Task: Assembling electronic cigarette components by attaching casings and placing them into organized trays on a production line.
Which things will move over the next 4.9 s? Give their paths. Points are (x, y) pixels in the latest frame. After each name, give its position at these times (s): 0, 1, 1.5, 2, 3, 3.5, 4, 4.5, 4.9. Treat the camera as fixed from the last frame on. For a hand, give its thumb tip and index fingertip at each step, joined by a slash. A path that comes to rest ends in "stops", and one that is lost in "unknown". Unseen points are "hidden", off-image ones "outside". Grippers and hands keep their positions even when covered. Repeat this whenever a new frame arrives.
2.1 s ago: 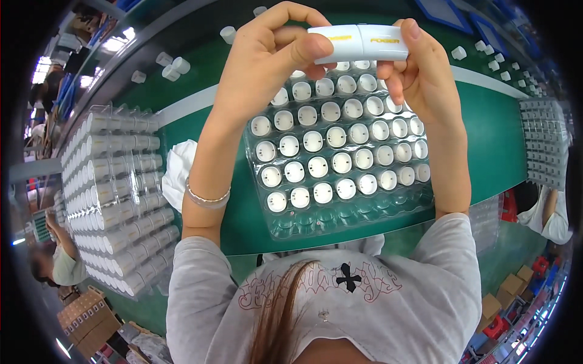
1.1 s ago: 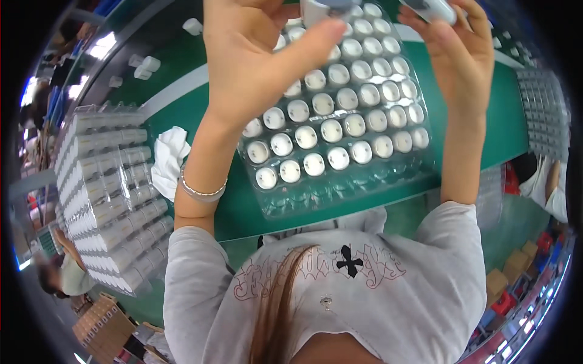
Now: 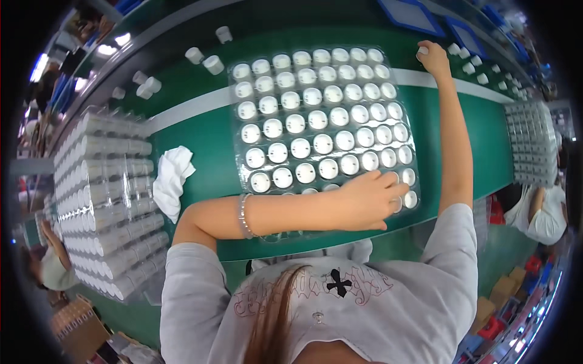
white e-cigarette pod: (223, 35) (209, 24) (357, 69) (316, 48) (292, 53) (308, 48) (308, 47) (312, 35) (321, 58)
white e-cigarette pod: (423, 52) hidden hidden (387, 52) (377, 61) (367, 88) (352, 98) (394, 63) (364, 63)
left hand: (379, 226)/(391, 203) (376, 224)/(391, 213) (320, 84)/(366, 6) (294, 80)/outside (270, 87)/(313, 34) (274, 76)/outside (278, 81)/(285, 4) (306, 62)/(284, 10) (302, 49)/(302, 51)
right hand: (411, 49)/(417, 38) (209, 34)/(206, 18) (367, 101)/(331, 34) (421, 105)/(407, 15) (388, 127)/(402, 39) (367, 135)/(380, 70) (361, 165)/(368, 87) (444, 58)/(399, 35) (395, 30)/(365, 64)

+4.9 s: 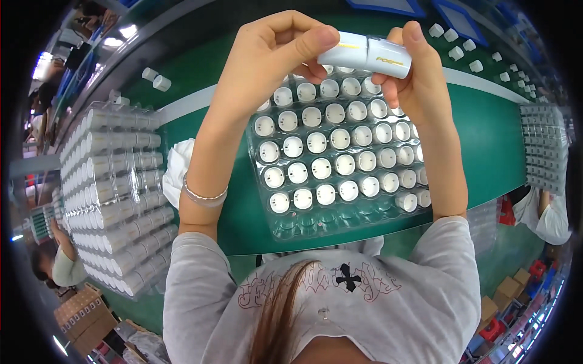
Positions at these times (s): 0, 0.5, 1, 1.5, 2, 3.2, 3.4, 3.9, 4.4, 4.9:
white e-cigarette pod: (343, 50) (330, 43) (349, 69) (378, 211) (370, 210) stops
white e-cigarette pod: (389, 57) (410, 55) (399, 72) (404, 208) (391, 206) stops
white e-cigarette pod: hidden hidden hidden hidden hidden (363, 39) (338, 8) (335, 59) (332, 52) (335, 58)
white e-cigarette pod: hidden hidden hidden hidden hidden hidden (406, 22) (426, 69) (382, 57) (380, 59)
left hand: (322, 39)/(321, 41) (328, 70)/(341, 8) (353, 81)/outside (365, 217)/(384, 206) (365, 214)/(372, 192) (349, 76)/(351, 21) (327, 59)/(330, 3) (309, 98)/(328, 30) (327, 56)/(320, 39) (322, 38)/(320, 64)
right hand: (421, 25)/(387, 58) (441, 83)/(405, 37) (386, 112)/(415, 42) (400, 217)/(401, 197) (419, 138)/(423, 105) (366, 46)/(348, 21) (404, 53)/(389, 5) (419, 114)/(442, 32) (412, 47)/(377, 41) (415, 31)/(375, 54)

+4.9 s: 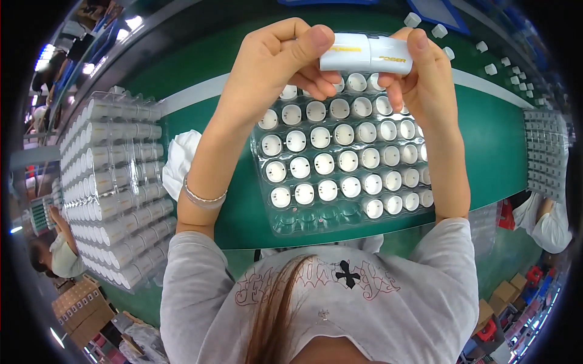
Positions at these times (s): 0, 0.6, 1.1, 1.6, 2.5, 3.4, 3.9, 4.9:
white e-cigarette pod: (345, 52) (348, 47) (345, 49) (326, 214) stops
white e-cigarette pod: (390, 56) (393, 44) (389, 50) (367, 203) (351, 212) stops
white e-cigarette pod: hidden hidden hidden hidden (374, 12) (336, 39) (348, 64) (353, 55)
white e-cigarette pod: hidden hidden hidden hidden hidden (419, 44) (421, 71) (428, 61)
left hand: (331, 32)/(327, 58) (345, 72)/outside (342, 72)/(315, 0) (318, 224)/(342, 200) (311, 195)/(317, 168) (336, 78)/(320, 8) (341, 103)/(342, 32) (355, 75)/(389, 2)
right hand: (425, 30)/(383, 51) (368, 64)/(393, 37) (381, 75)/(405, 55) (381, 211)/(370, 192) (374, 10)/(381, 6) (434, 72)/(415, 5) (414, 103)/(434, 31) (408, 109)/(410, 104)

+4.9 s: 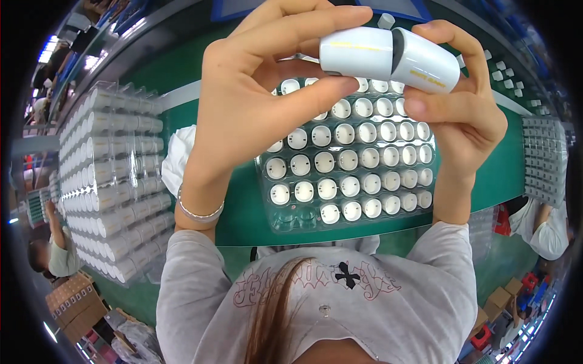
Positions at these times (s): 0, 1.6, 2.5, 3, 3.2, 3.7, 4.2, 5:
white e-cigarette pod: (409, 202) (409, 202) (409, 202) (409, 202) (409, 202) (409, 202) (364, 289) (178, 275)
white e-cigarette pod: (424, 199) (424, 199) (424, 199) (424, 199) (424, 199) (424, 199) (391, 298) (217, 268)
white e-cigarette pod: (372, 207) (372, 207) (372, 207) (372, 207) (372, 207) (372, 207) (278, 309) (128, 291)
white e-cigarette pod: (391, 205) (391, 205) (391, 205) (391, 205) (391, 205) (391, 205) (324, 297) (148, 283)
white e-cigarette pod: (330, 214) (330, 214) (330, 214) (330, 214) (330, 214) (330, 214) (195, 325) (100, 303)
white e-cigarette pod: (352, 210) (352, 210) (352, 210) (352, 210) (352, 210) (352, 210) (234, 318) (111, 297)
white e-cigarette pod: (356, 54) (341, 130) (347, 51) (281, 217) (286, 212) (275, 199) (152, 267) (83, 216)
white e-cigarette pod: (425, 62) (391, 66) (393, 48) (308, 216) (307, 212) (300, 197) (172, 299) (91, 307)
clear plastic tray of pods: (345, 135) (345, 135) (345, 135) (345, 135) (345, 135) (333, 142) (174, 229) (127, 199)
left hand: (358, 71)/(391, 5) (325, 141)/(377, 93) (348, 76)/outside (280, 228)/(291, 208) (279, 227)/(286, 198) (269, 122)/(245, 94) (86, 226)/(40, 151) (28, 208)/(29, 188)
right hand: (406, 106)/(408, 100) (431, 41)/(387, 62) (384, 76)/(403, 32) (321, 229)/(306, 210) (323, 216)/(307, 194) (412, 128)/(440, 85) (400, 99)/outside (250, 233)/(189, 178)

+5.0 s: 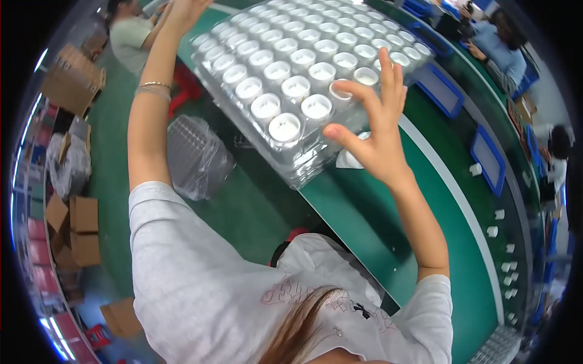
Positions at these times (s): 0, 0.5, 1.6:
left hand: outside (186, 149)/(187, 151) (202, 183)/(199, 180)
right hand: (322, 133)/(337, 88) (362, 115)/(369, 75) (410, 108)/(403, 69)

